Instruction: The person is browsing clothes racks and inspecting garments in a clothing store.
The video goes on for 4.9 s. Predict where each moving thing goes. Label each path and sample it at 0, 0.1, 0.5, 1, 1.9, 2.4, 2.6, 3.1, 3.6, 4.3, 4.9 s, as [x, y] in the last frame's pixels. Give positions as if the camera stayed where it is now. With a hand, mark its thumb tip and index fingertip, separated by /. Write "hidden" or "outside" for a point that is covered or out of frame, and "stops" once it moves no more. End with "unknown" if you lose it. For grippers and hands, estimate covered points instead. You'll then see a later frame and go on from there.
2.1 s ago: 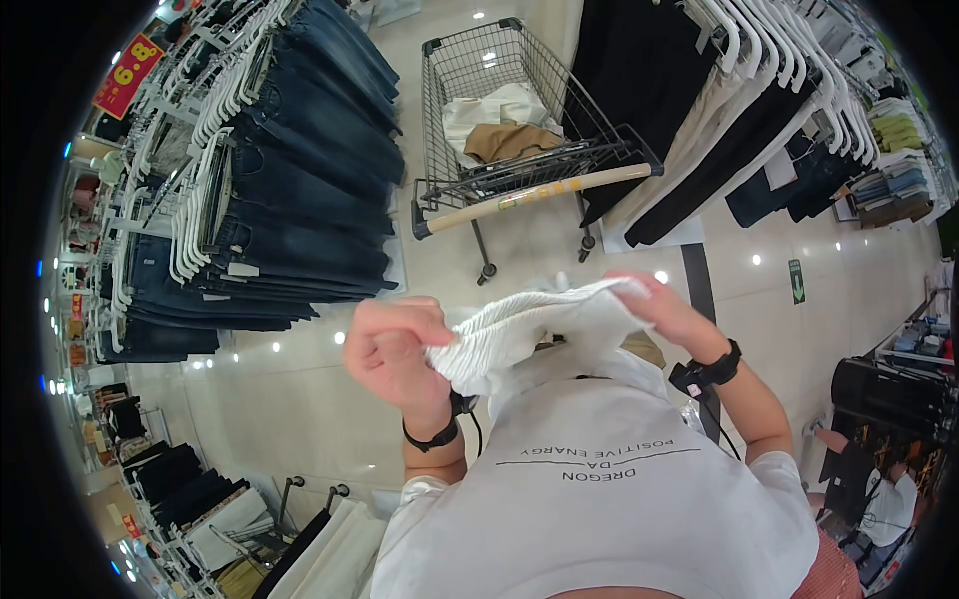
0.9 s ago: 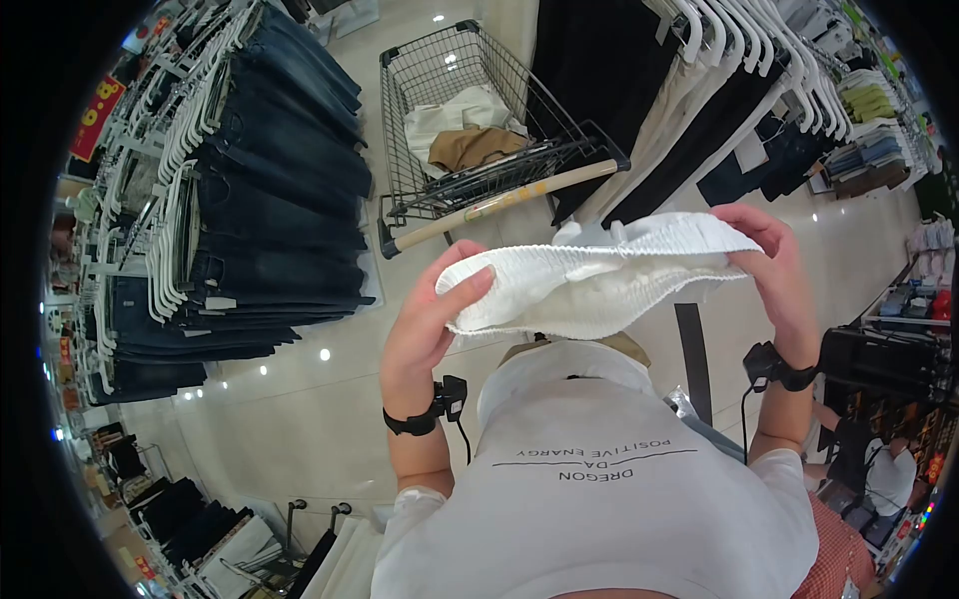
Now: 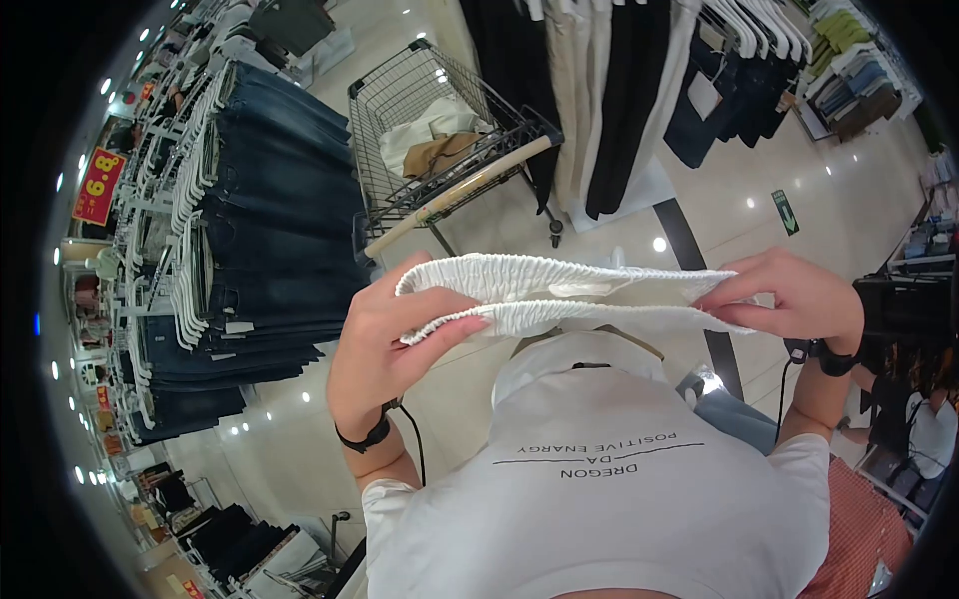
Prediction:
white elastic-waist trousers: [566, 297] [591, 306] [666, 330] [714, 359] [697, 392] [686, 415] [688, 411] [623, 379] [475, 324] [354, 300] [319, 311]
left hand: [481, 328]/[479, 306] [509, 330]/[507, 310] [595, 343]/[592, 324] [606, 367]/[614, 350] [614, 443]/[602, 405] [602, 451]/[584, 439] [575, 426]/[547, 428] [421, 356]/[415, 352] [339, 309]/[345, 338] [290, 341]/[312, 302] [276, 368]/[283, 341]
right hand: [729, 309]/[706, 306] [739, 319]/[722, 316] [777, 306]/[755, 288] [792, 342]/[783, 303] [796, 372]/[774, 348] [787, 385]/[783, 380] [792, 402]/[794, 381] [775, 345]/[776, 329] [679, 279]/[681, 255] [489, 263]/[497, 253] [435, 278]/[418, 240]

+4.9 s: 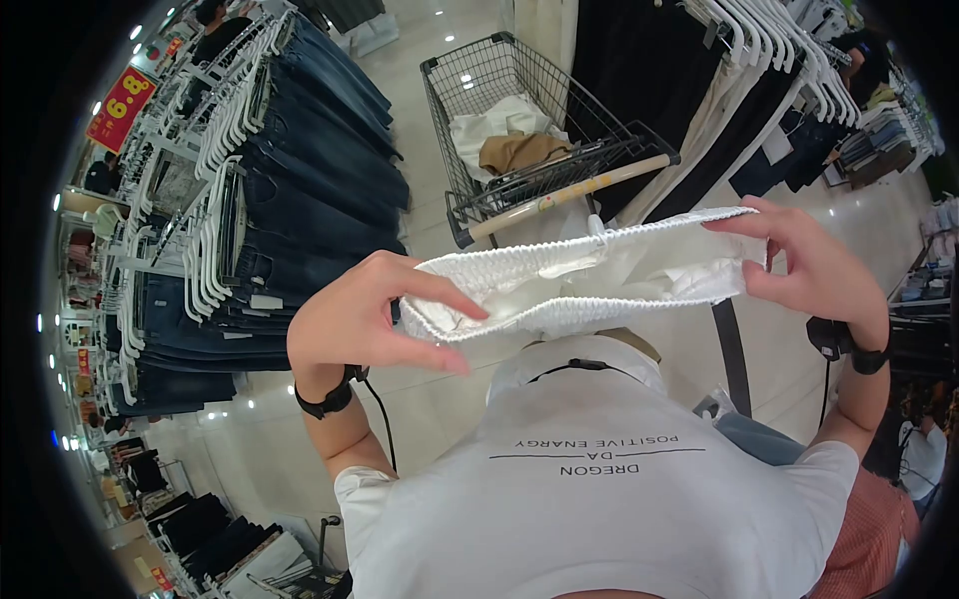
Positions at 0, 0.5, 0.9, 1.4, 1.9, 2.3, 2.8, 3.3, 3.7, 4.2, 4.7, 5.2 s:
white elastic-waist trousers: [584, 279] [547, 269] [536, 263] [552, 247] [561, 243] [566, 235] [568, 239] [561, 254] [559, 263] [564, 286] [582, 283] [621, 232]
left hand: [461, 356]/[481, 316] [386, 234]/[401, 233] [377, 309]/[386, 200] [373, 209]/[389, 206] [365, 216]/[387, 198] [370, 201]/[388, 194] [372, 199]/[389, 201] [361, 220]/[399, 227] [391, 246]/[421, 271] [431, 312]/[454, 282] [457, 343]/[478, 274] [474, 246]/[469, 254]
right hand: [752, 266]/[719, 227] [750, 228]/[735, 243] [716, 226]/[714, 225] [716, 219]/[704, 207] [715, 193]/[710, 204] [719, 197]/[713, 195] [713, 209]/[708, 195] [711, 206]/[717, 202] [726, 194]/[724, 180] [731, 246]/[722, 251] [739, 277]/[706, 229] [755, 208]/[759, 211]

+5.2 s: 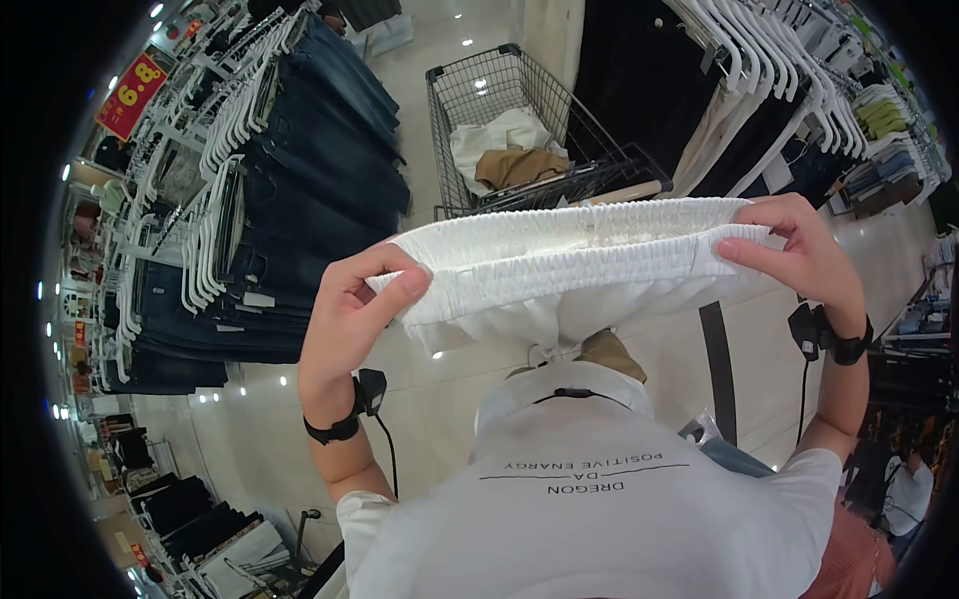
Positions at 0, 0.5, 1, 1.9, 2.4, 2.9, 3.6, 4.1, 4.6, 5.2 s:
white elastic-waist trousers: [569, 276] [655, 207] [753, 158] [797, 128] [772, 135] [773, 139] [775, 151] [770, 154] [741, 145] [653, 127]
left hand: [426, 282]/[423, 288] [492, 216]/[492, 234] [697, 179]/[678, 147] [795, 127]/[791, 110] [792, 123]/[793, 104] [787, 123]/[788, 108] [792, 135]/[790, 123] [782, 138]/[780, 124] [778, 115]/[774, 101] outside
right hand: [723, 254]/[730, 255] [790, 193]/[793, 181] [792, 141]/[791, 117] [803, 156]/[795, 121] [772, 181]/[767, 155] [778, 180]/[784, 160] [771, 192]/[779, 170] [767, 191]/[769, 173] [745, 204]/[741, 195] [719, 255]/[716, 255]

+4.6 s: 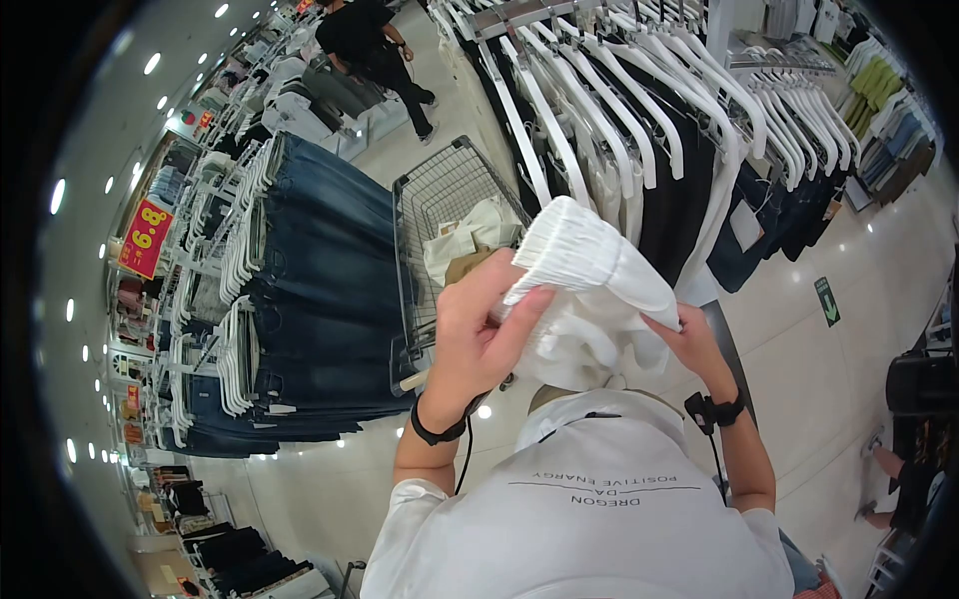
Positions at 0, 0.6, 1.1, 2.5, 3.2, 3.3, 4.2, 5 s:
white elastic-waist trousers: [587, 288] [492, 290] [447, 315] [484, 452] [375, 475] [369, 476] [373, 468] [338, 418]
left hand: [551, 292]/[545, 271] [345, 240]/[365, 223] [266, 286]/[298, 233] [458, 486]/[455, 424] [339, 461]/[365, 442] [339, 453]/[363, 437] [351, 463]/[354, 443] [218, 454]/[227, 431]
right hand: [649, 322]/[646, 309] [662, 355]/[666, 350] [706, 401]/[709, 408] [471, 485]/[479, 440] [450, 432]/[484, 384] [413, 477]/[423, 430] [384, 446]/[372, 434] [503, 424]/[503, 418]

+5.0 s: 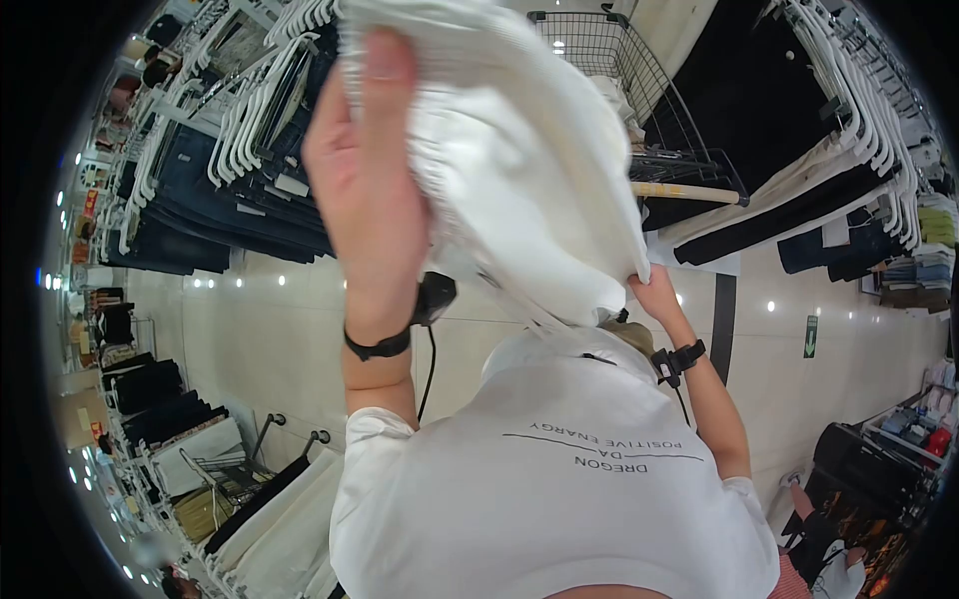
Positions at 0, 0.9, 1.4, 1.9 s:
white elastic-waist trousers: [509, 172] [435, 189] [371, 155] [479, 149]
left hand: [362, 48]/[417, 29] [175, 123]/[205, 95] [251, 85]/[292, 62] [385, 123]/[345, 78]
right hand: [631, 279]/[627, 273] [735, 312]/[727, 310] [719, 307]/[709, 304] [609, 260]/[604, 235]

